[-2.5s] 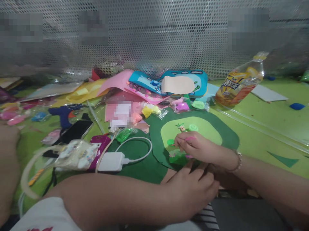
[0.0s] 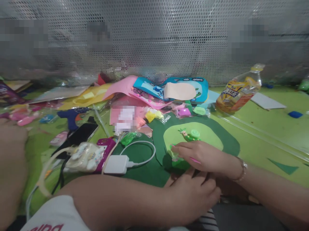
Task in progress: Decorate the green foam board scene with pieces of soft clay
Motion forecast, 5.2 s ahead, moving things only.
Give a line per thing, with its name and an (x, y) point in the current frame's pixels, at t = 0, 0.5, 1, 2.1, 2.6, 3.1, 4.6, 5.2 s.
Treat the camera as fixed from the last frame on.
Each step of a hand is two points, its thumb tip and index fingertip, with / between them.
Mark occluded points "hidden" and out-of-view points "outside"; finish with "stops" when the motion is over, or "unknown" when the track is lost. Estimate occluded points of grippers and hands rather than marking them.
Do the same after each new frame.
thin pink clay sculpting tool: (194, 160) (146, 110) hidden (207, 138) (201, 140) (199, 141) (194, 143) (196, 142)
left hand: (205, 196)/(213, 188) (193, 188)/(202, 179) (103, 145)/(101, 125) (211, 196)/(220, 184) stops
right hand: (183, 157)/(172, 154) (147, 111)/(138, 112) (140, 110)/(135, 110) (193, 139)/(192, 149) (190, 144)/(187, 146) (188, 145)/(185, 147) (187, 147)/(183, 151) (188, 145)/(183, 150)

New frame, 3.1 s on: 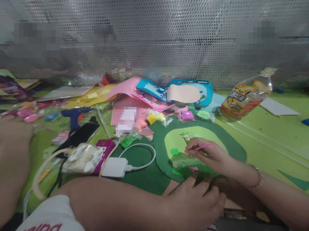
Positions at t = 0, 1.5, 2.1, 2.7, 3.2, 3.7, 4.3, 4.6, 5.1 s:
right hand: (190, 150)/(187, 152) (189, 152)/(184, 157) (190, 150)/(185, 155) (191, 149)/(186, 154) (193, 150)/(190, 159) (193, 150)/(188, 157) stops

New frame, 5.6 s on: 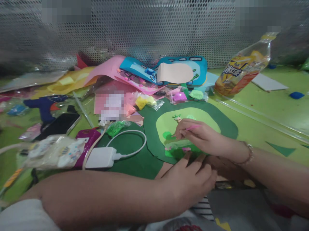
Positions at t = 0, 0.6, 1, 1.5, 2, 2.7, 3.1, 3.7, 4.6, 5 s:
thin pink clay sculpting tool: (192, 127) (194, 127) (199, 118) (199, 116) (191, 106) hidden hidden hidden hidden hidden
bag of light pink clay: (177, 90) (177, 90) (177, 90) (177, 90) (177, 90) (177, 90) (177, 90) (177, 90) (176, 89) (181, 114)
left hand: (206, 184)/(216, 170) (210, 190)/(217, 171) (199, 168)/(175, 136) (195, 169)/(178, 136) (194, 164)/(181, 137) (197, 165)/(187, 137) (198, 164)/(190, 136) (198, 162)/(192, 137) (199, 164)/(198, 141) (199, 145)/(190, 112)
right hand: (183, 132)/(180, 139) (185, 132)/(183, 141) (189, 122)/(185, 131) (189, 120)/(185, 128) (188, 112)/(182, 100) (202, 101)/(189, 100) (177, 99)/(171, 102) (182, 89)/(178, 86) (184, 84)/(183, 86) (191, 114)/(200, 111)

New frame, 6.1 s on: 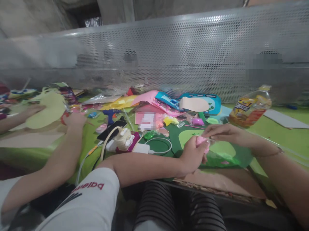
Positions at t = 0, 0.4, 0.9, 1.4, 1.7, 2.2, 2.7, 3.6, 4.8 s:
right hand: (213, 139)/(203, 139) (210, 140)/(207, 142) (204, 143)/(209, 144) (208, 133)/(202, 134) (209, 139)/(207, 140) (209, 134)/(204, 136) (210, 139)/(207, 137) (214, 141)/(207, 144) (214, 143)/(212, 144)

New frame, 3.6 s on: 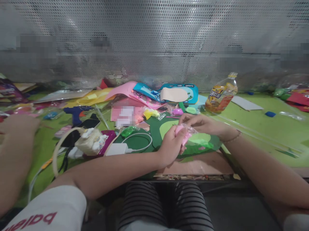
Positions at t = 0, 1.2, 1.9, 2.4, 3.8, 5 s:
bag of light pink clay: (182, 133) (185, 135) (182, 134) (179, 131) (177, 130) (177, 128)
left hand: (187, 128)/(186, 134) (189, 135)/(187, 136) (186, 132)/(183, 135) (183, 129)/(181, 132) (184, 131)/(181, 131) (182, 129)/(179, 128)
right hand: (191, 132)/(185, 135) (191, 133)/(189, 134) (189, 130)/(187, 129) (187, 118)/(183, 114) (186, 130)/(181, 130) (185, 122)/(190, 127)

